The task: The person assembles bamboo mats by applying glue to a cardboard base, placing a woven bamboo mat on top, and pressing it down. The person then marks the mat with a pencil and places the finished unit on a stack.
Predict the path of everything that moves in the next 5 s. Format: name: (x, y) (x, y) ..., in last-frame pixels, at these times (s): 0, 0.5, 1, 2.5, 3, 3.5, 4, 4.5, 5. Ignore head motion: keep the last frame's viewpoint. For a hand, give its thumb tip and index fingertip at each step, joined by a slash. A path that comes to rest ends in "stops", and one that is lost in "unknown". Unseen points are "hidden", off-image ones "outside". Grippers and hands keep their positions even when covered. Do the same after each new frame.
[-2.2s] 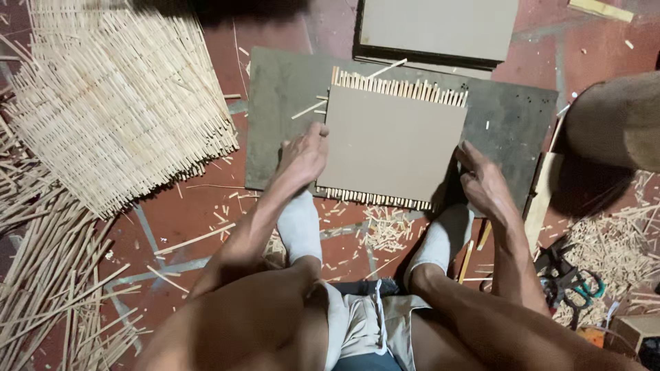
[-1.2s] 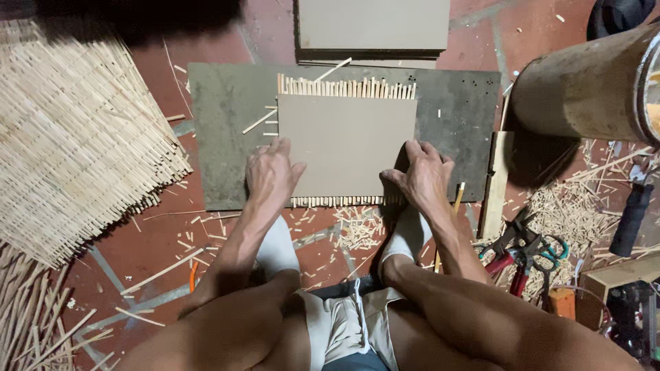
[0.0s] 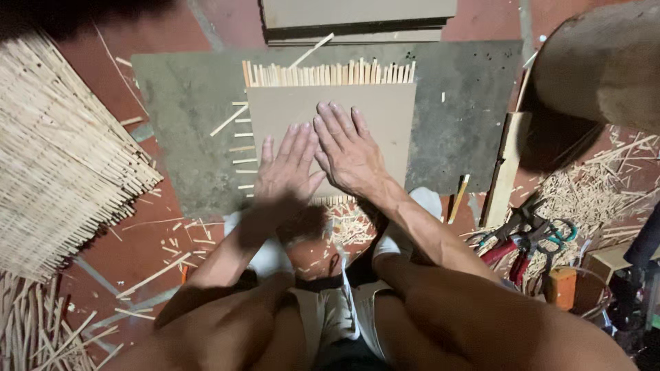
grey-brown cardboard sheet: (330, 139) (330, 139) (330, 139) (337, 113) (326, 155) hidden hidden hidden hidden
woven bamboo mat with protruding side strips: (330, 132) (330, 132) (330, 132) (336, 106) (326, 147) (223, 220) (248, 154) (248, 193) (312, 184)
left hand: (323, 172)/(311, 132) (318, 145)/(299, 99) (347, 128)/(335, 85) (323, 146)/(301, 102) (320, 159)/(295, 115) (224, 127)/(235, 96) (188, 219)/(221, 184) (176, 241)/(213, 214) (196, 199)/(227, 178)
right hand: (319, 151)/(320, 116) (369, 134)/(395, 95) (354, 117)/(376, 76) (412, 102)/(420, 95) (409, 122)/(406, 113) (352, 255)/(342, 250) (386, 217)/(379, 213) (384, 184)/(381, 162) (409, 158)/(410, 137)

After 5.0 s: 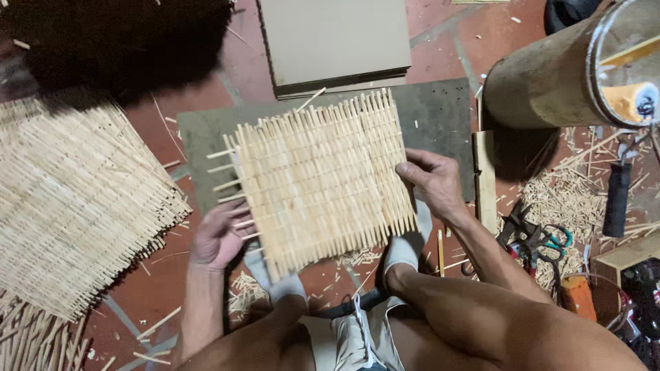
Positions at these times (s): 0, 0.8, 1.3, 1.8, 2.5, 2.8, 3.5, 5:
woven bamboo mat with protruding side strips: (323, 181) (322, 162) (323, 164) (323, 162) (322, 160) (323, 160) (323, 160) (333, 145)
left hand: (228, 212)/(252, 196) (265, 172)/(256, 165) (263, 174)/(256, 167) (261, 170)/(254, 166) (257, 172)/(256, 168) (260, 168)/(258, 167) (262, 168)/(258, 164) (270, 156)/(265, 152)
right hand: (401, 168)/(400, 154) (385, 158)/(391, 149) (384, 146)/(388, 143) (388, 140)/(391, 142) (382, 133)/(385, 132) (381, 131)/(387, 132) (384, 130)/(389, 130) (402, 119)/(404, 118)

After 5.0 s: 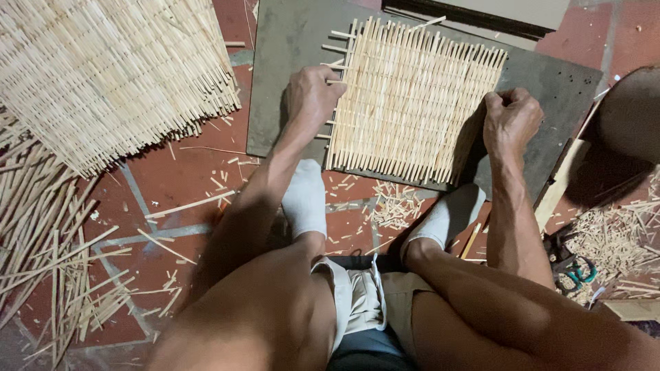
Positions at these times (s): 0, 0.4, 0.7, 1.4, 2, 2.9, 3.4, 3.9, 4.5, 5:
woven bamboo mat with protruding side strips: (415, 101) (412, 104) (412, 107) outside outside outside outside outside outside outside
left hand: (342, 87)/(337, 80) (340, 85)/(332, 79) (342, 84)/(332, 80) outside outside outside outside outside (273, 11)/(253, 10) (320, 199)/(319, 198)
right hand: (497, 100)/(499, 100) (481, 115)/(491, 114) (488, 110)/(491, 107) outside outside outside outside outside (535, 150)/(523, 137) (462, 163)/(465, 167)

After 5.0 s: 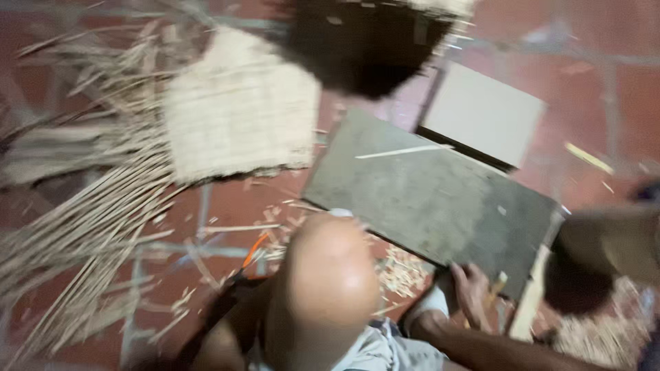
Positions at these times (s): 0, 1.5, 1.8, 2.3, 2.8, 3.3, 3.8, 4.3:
woven bamboo mat with trimmed sides: (242, 118) (242, 118) (239, 114) (241, 110) (409, 207) (429, 206) stops
left hand: (334, 270)/(333, 270) (182, 190)/(188, 192) (181, 150)/(185, 149) (191, 116)/(194, 110) (368, 177)/(384, 173) (351, 200)/(364, 190) (365, 223)/(370, 197) (391, 248)/(408, 221)
right hand: (457, 262)/(459, 269) (446, 242)/(461, 227) (443, 253)/(456, 233) (448, 255)/(457, 238) (507, 226)/(468, 215) (464, 257)/(469, 249) (482, 270)/(488, 263) (473, 320)/(480, 326)

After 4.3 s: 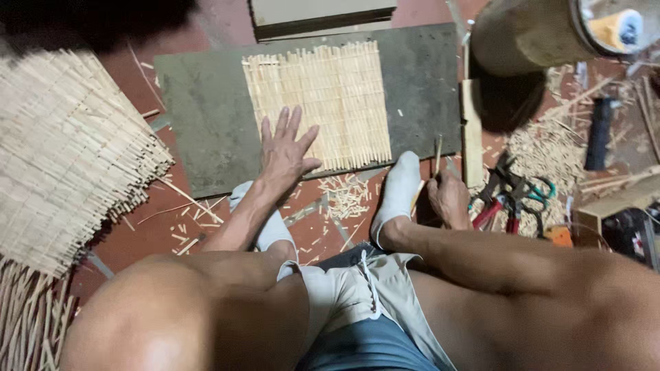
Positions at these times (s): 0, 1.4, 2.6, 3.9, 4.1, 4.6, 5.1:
flat notched wooden ruler: (471, 133) (328, 107) (319, 109) (320, 115) stops
yellow pencil: (437, 157) (437, 157) (410, 58) (376, 64) (379, 65) (378, 59) (362, 63)
left hand: (318, 167)/(317, 129) (328, 126)/(332, 103) (342, 124)/(352, 99) (350, 136)/(358, 108) (351, 135)/(358, 109) (352, 133)/(357, 109) (354, 134)/(353, 115)
right hand: (430, 176)/(438, 176) (429, 172)/(442, 161) (402, 58)/(399, 59) (369, 62)/(366, 66) (371, 62)/(367, 67) (368, 59)/(364, 61) (355, 61)/(352, 63)

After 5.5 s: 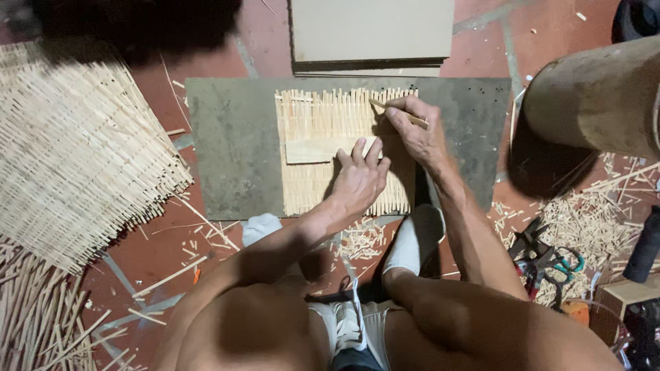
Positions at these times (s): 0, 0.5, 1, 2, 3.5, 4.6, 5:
flat notched wooden ruler: (349, 149) (348, 149) (351, 147) (356, 146) (369, 141) (360, 143) (359, 144)
yellow pencil: (400, 113) (393, 113) (400, 112) (335, 114) (321, 86) (297, 93) (379, 114)
left hand: (379, 174)/(377, 157) (380, 174)/(377, 159) (380, 172)/(376, 160) (384, 181)/(375, 184) (390, 178)/(385, 173) (393, 166)/(381, 160) (386, 169)/(374, 162)
right hand: (393, 110)/(389, 109) (385, 112)/(382, 106) (389, 109)/(386, 107) (329, 116)/(326, 107) (307, 105)/(332, 108) (288, 107)/(316, 108) (406, 67)/(396, 84)

